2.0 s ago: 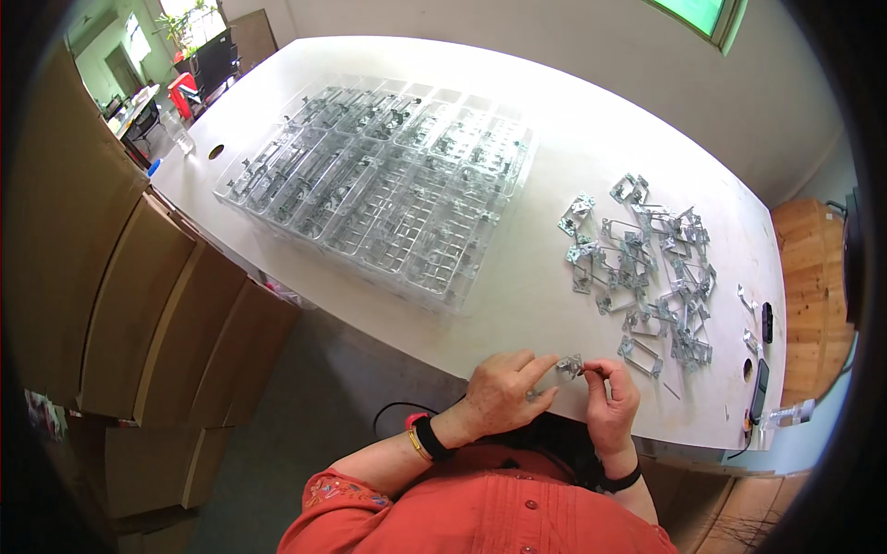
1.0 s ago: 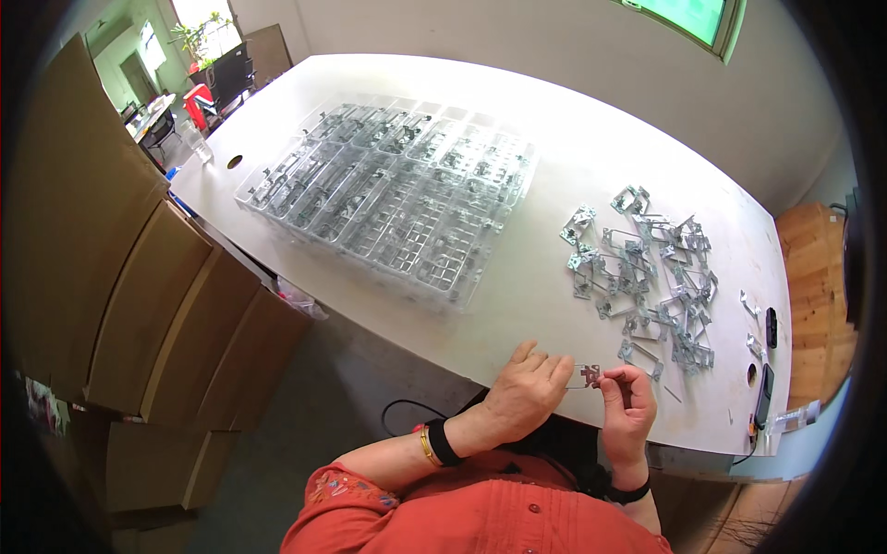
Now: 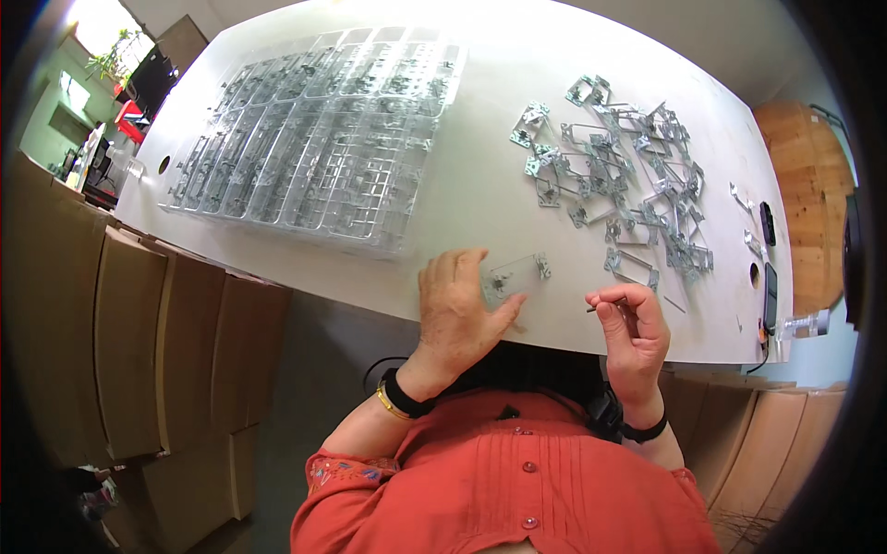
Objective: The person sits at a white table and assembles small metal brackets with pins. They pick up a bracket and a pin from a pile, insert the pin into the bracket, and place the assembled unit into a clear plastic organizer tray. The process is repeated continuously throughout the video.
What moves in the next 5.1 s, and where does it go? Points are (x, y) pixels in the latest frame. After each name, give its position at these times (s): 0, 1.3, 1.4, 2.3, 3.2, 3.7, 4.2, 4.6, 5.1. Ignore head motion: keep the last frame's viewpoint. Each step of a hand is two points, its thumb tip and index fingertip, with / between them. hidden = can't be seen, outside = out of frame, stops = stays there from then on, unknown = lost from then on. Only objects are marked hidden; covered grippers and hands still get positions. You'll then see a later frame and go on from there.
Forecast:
silver metal bracket: (517, 276) (256, 231) (259, 229) hidden hidden hidden hidden hidden hidden
left hand: (509, 295)/(487, 253) (242, 214)/(239, 217) (240, 213)/(237, 215) (287, 180)/(285, 186) (446, 253)/(446, 248) (488, 271)/(490, 261) (524, 290)/(526, 279) (575, 320)/(569, 298) (578, 323)/(569, 298)
right hand: (599, 307)/(603, 298) (593, 299)/(597, 295) (593, 299)/(597, 295) (596, 279)/(598, 278) (592, 292)/(594, 290) (597, 297)/(599, 293) (600, 297)/(604, 294) (585, 311)/(578, 306) (573, 320)/(572, 312)

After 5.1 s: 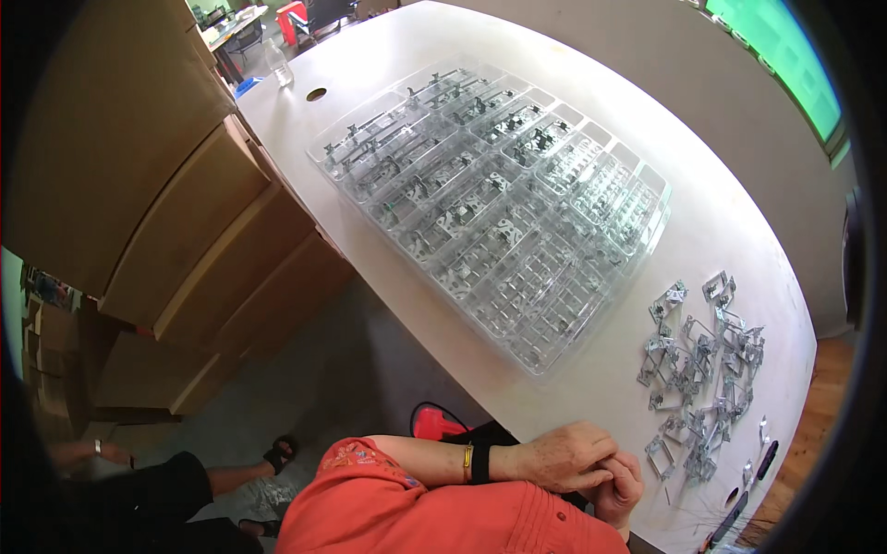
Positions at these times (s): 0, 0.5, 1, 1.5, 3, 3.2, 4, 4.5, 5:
silver metal bracket: (661, 458) (661, 458) (661, 458) (661, 458) (661, 458) (657, 455) (634, 454) (627, 449) (622, 443)
thin metal pin: hidden hidden (605, 454) (607, 448) (624, 502) (624, 504) (624, 506) (624, 502) (627, 499)
left hand: (602, 478)/(608, 456) (601, 477)/(608, 455) (600, 471)/(607, 451) (601, 458)/(607, 446) (623, 473)/(652, 455) (623, 466)/(646, 451) (611, 475)/(620, 466) (601, 464)/(610, 462) (586, 466)/(610, 452)
right hand: (596, 468)/(599, 462) (595, 466)/(600, 460) (601, 464)/(602, 460) (605, 461)/(608, 454) (616, 504)/(626, 499) (615, 505)/(626, 500) (617, 506)/(626, 501) (618, 502)/(625, 498) (621, 499)/(626, 496)

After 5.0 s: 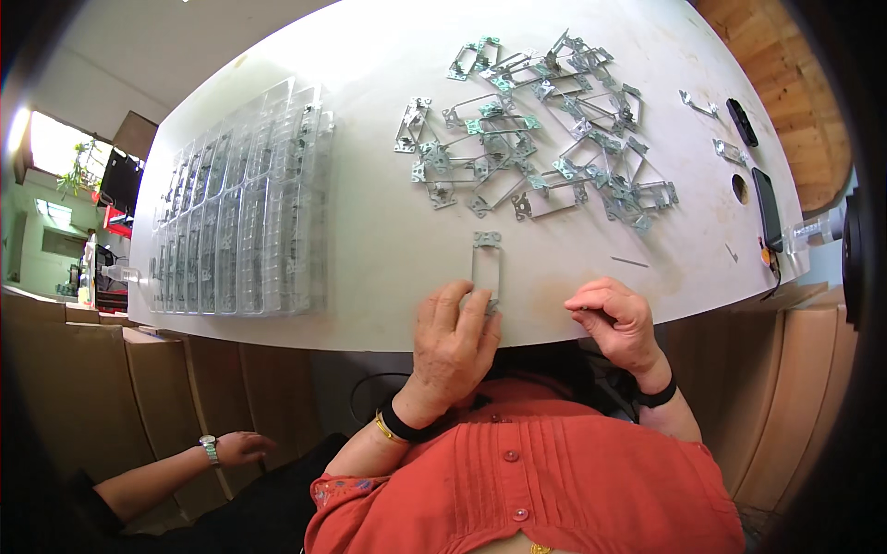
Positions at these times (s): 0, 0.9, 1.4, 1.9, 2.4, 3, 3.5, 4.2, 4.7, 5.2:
silver metal bracket: (486, 271) (479, 305) (455, 286) (443, 294) (452, 295) (463, 297) stops
thin metal pin: (579, 307) (585, 300) (558, 291) (673, 276) (588, 271) (523, 268) (515, 272) (515, 274) (515, 273) (517, 285)
left hand: (492, 317)/(487, 289) (486, 348)/(488, 330) (438, 305)/(430, 285) (427, 284)/(423, 278) (450, 312)/(434, 273) (457, 316)/(444, 283) stops
right hand: (575, 312)/(571, 306) (578, 305)/(573, 297) (550, 298)/(543, 286) (667, 279)/(658, 261) (802, 349)/(792, 306) (518, 274)/(518, 261) (510, 277)/(511, 265) (509, 277)/(510, 269) (508, 276)/(507, 269) (518, 284)/(513, 275)

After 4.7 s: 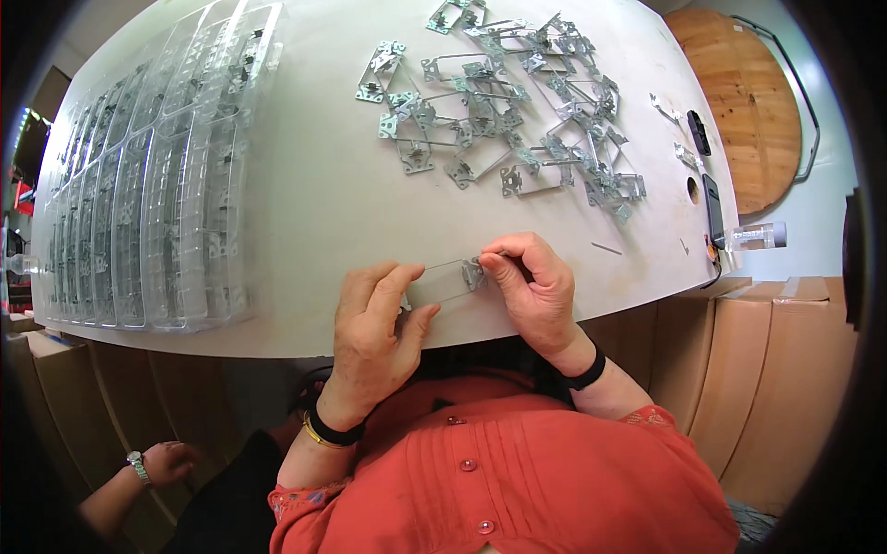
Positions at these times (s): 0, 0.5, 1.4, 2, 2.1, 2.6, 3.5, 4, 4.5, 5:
silver metal bracket: (441, 284) (440, 281) (441, 281) (439, 282) (439, 282) (441, 282) (432, 274) (433, 268) (429, 276) (459, 274)
thin metal pin: (495, 256) (497, 269) (494, 274) (494, 274) (494, 276) (494, 278) (490, 266) (479, 290) (488, 284) (487, 281)
left hand: (424, 308)/(414, 269) (420, 305)/(412, 266) (425, 305)/(414, 266) (424, 305)/(414, 266) (424, 305)/(414, 266) (424, 305)/(414, 266) (409, 290)/(398, 240) (399, 264)/(385, 238) (411, 268)/(403, 234) (430, 270)/(422, 244)
right hand: (486, 259)/(485, 251) (497, 268)/(494, 258) (487, 277)/(490, 268) (480, 282)/(490, 276) (480, 282)/(490, 274) (479, 284)/(490, 276) (482, 280)/(491, 276) (472, 299)/(482, 293) (484, 289)/(482, 281) (488, 284)/(480, 271)

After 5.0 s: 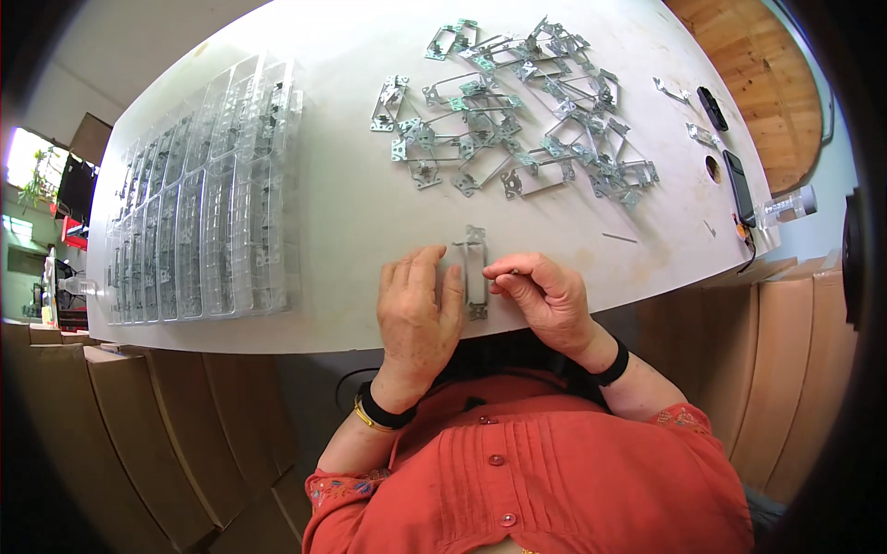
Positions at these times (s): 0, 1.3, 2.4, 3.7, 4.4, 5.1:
silver metal bracket: (475, 273) (462, 277) (478, 289) stops
thin metal pin: (500, 277) (521, 259) stops
left hand: (449, 270)/(440, 248) (455, 296)/(442, 265) (472, 317)/(467, 283) (472, 317)/(467, 287) stops
right hand: (501, 279)/(493, 268) (517, 264)/(515, 251) (509, 263)/(511, 253) (508, 262)/(511, 259) (510, 263)/(511, 256) (512, 262)/(504, 253)

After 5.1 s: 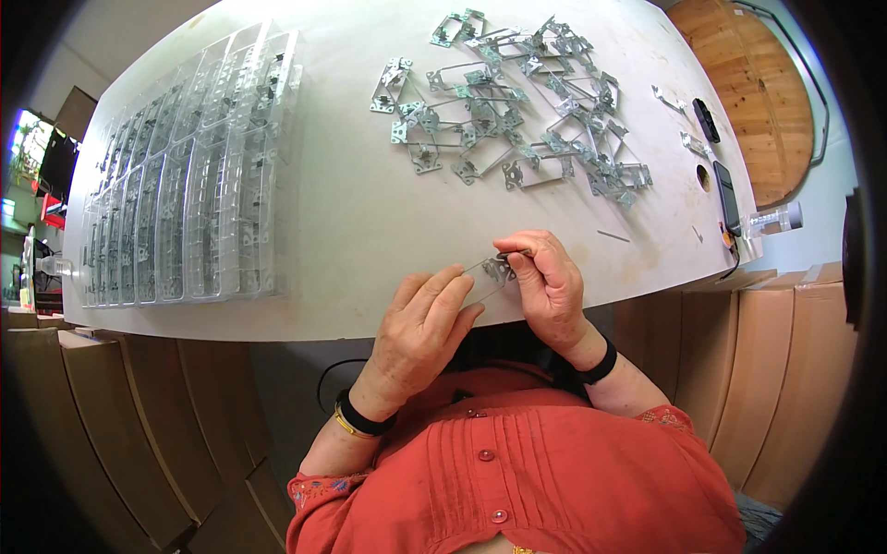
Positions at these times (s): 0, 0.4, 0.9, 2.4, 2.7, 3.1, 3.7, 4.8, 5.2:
silver metal bracket: (478, 281) (460, 272) (459, 272) (461, 273) (462, 272) (470, 272) (476, 271) (440, 272) (503, 254)
left hand: (472, 309)/(469, 278) (459, 300)/(453, 271) (456, 296)/(450, 269) (458, 298)/(452, 271) (458, 297)/(452, 270) (468, 298)/(458, 272) (476, 297)/(464, 270) (483, 278)/(483, 241) (499, 258)/(494, 210)
right hand: (510, 253)/(502, 244) (516, 250)/(516, 237) (504, 259)/(503, 247) (503, 260)/(502, 248) (506, 258)/(503, 250) (514, 260)/(509, 252) (518, 254)/(517, 250) (513, 253)/(511, 250) (528, 243)/(522, 241)

